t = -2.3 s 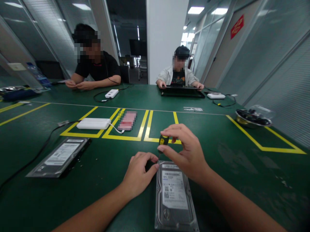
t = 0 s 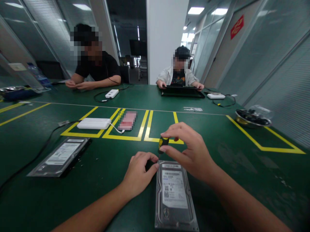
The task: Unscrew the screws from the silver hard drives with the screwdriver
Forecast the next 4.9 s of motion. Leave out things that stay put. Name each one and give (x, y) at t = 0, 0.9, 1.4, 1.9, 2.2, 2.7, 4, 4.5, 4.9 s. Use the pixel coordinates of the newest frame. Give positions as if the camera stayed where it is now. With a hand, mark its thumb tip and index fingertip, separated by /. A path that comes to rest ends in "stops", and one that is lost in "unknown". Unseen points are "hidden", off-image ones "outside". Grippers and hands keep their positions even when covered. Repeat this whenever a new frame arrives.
black and yellow screwdriver: (163, 144) (163, 144) (164, 143) (163, 143) (165, 143) (164, 142) (166, 140) (178, 132) (178, 132)
right hand: (163, 146)/(161, 137) (168, 145)/(159, 136) (166, 143)/(162, 134) (167, 143)/(161, 135) (165, 144)/(162, 135) (167, 142)/(162, 134) (168, 141)/(167, 127) (179, 130)/(183, 117) (179, 131)/(182, 118)

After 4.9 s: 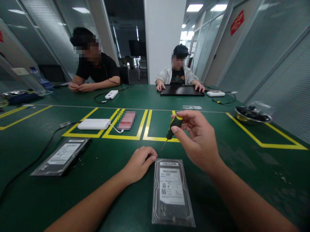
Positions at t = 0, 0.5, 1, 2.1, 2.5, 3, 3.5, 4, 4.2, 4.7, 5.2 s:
black and yellow screwdriver: (173, 130) (173, 129) (172, 130) (165, 137) (164, 138) (163, 139) (162, 140) (160, 141) (160, 142) (160, 142) (157, 142)
right hand: (174, 128)/(176, 116) (174, 129)/(176, 116) (173, 129)/(175, 116) (166, 136)/(165, 125) (165, 138)/(163, 127) (164, 139)/(162, 128) (163, 140)/(161, 130) (162, 140)/(158, 133) (159, 143)/(157, 135) (159, 142)/(157, 135) (160, 140)/(156, 133)

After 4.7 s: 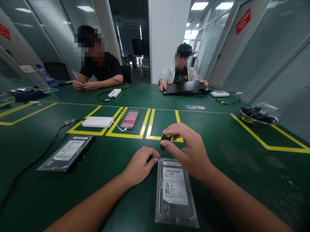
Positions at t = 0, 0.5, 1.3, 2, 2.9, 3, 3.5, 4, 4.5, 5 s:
right hand: (164, 141)/(162, 135) (165, 140)/(161, 133) (162, 141)/(160, 132) (165, 138)/(159, 132) (161, 140)/(159, 133) (161, 139)/(159, 132) (163, 138)/(160, 131) (166, 138)/(158, 129) (163, 140)/(163, 132) (165, 138)/(164, 129)

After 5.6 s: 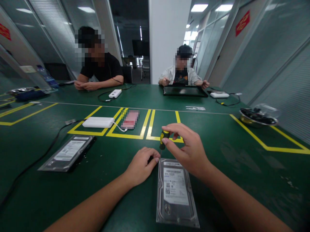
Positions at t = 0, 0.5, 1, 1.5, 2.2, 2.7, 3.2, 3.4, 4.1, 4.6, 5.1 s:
black and yellow screwdriver: (165, 140) (165, 139) (164, 139) (194, 134) (206, 170) (209, 170) stops
left hand: (158, 158)/(158, 161) (158, 158)/(159, 160) (157, 158)/(158, 161) (156, 156)/(159, 157) (155, 154)/(160, 159) (156, 155)/(160, 159) (157, 156)/(160, 158) (157, 157)/(159, 158) (118, 155)/(119, 157) (98, 155)/(99, 160) (103, 155)/(105, 155)
right hand: (166, 139)/(162, 130) (166, 140)/(163, 131) (161, 143)/(161, 135) (188, 138)/(188, 127) (220, 181)/(199, 167) (222, 187)/(200, 171) (171, 220)/(172, 189) (172, 226)/(173, 192) (173, 228)/(172, 192) outside/(172, 191) (176, 231)/(172, 191)

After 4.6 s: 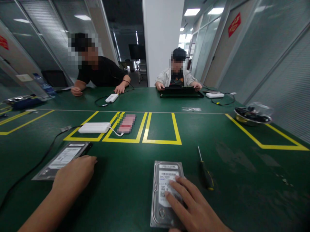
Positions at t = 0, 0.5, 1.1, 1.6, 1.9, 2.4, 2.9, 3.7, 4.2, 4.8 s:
left hand: (94, 161)/(95, 166) (99, 161)/(101, 160) (99, 162)/(103, 161) (97, 166)/(103, 161) (97, 167)/(103, 162) (119, 161)/(120, 160) (156, 158)/(159, 159) (176, 161)/(179, 163) (177, 158)/(182, 160) (181, 159)/(183, 162)
right hand: outside/(167, 195) outside/(167, 195) outside/(167, 195) outside/(167, 195) outside/(167, 195) outside/(167, 195) outside/(166, 196) outside/(166, 196) (170, 229)/(167, 195) (171, 226)/(167, 196)

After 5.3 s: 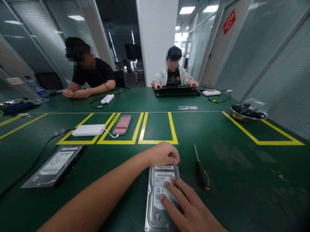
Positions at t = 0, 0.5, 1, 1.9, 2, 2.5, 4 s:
black and yellow screwdriver: (201, 170) (201, 170) (201, 170) (200, 168) (198, 167) (193, 167) (187, 146)
left hand: (176, 163)/(179, 164) (176, 166)/(178, 163) (168, 164)/(169, 157) (166, 199)/(171, 197) (166, 199)/(172, 197) (166, 197)/(172, 196) (165, 192)/(169, 193)
right hand: (169, 219)/(162, 198) (167, 229)/(162, 198) outside/(163, 197) (201, 176)/(196, 165) (202, 175)/(194, 164) (197, 171)/(185, 159) (184, 150)/(192, 133)

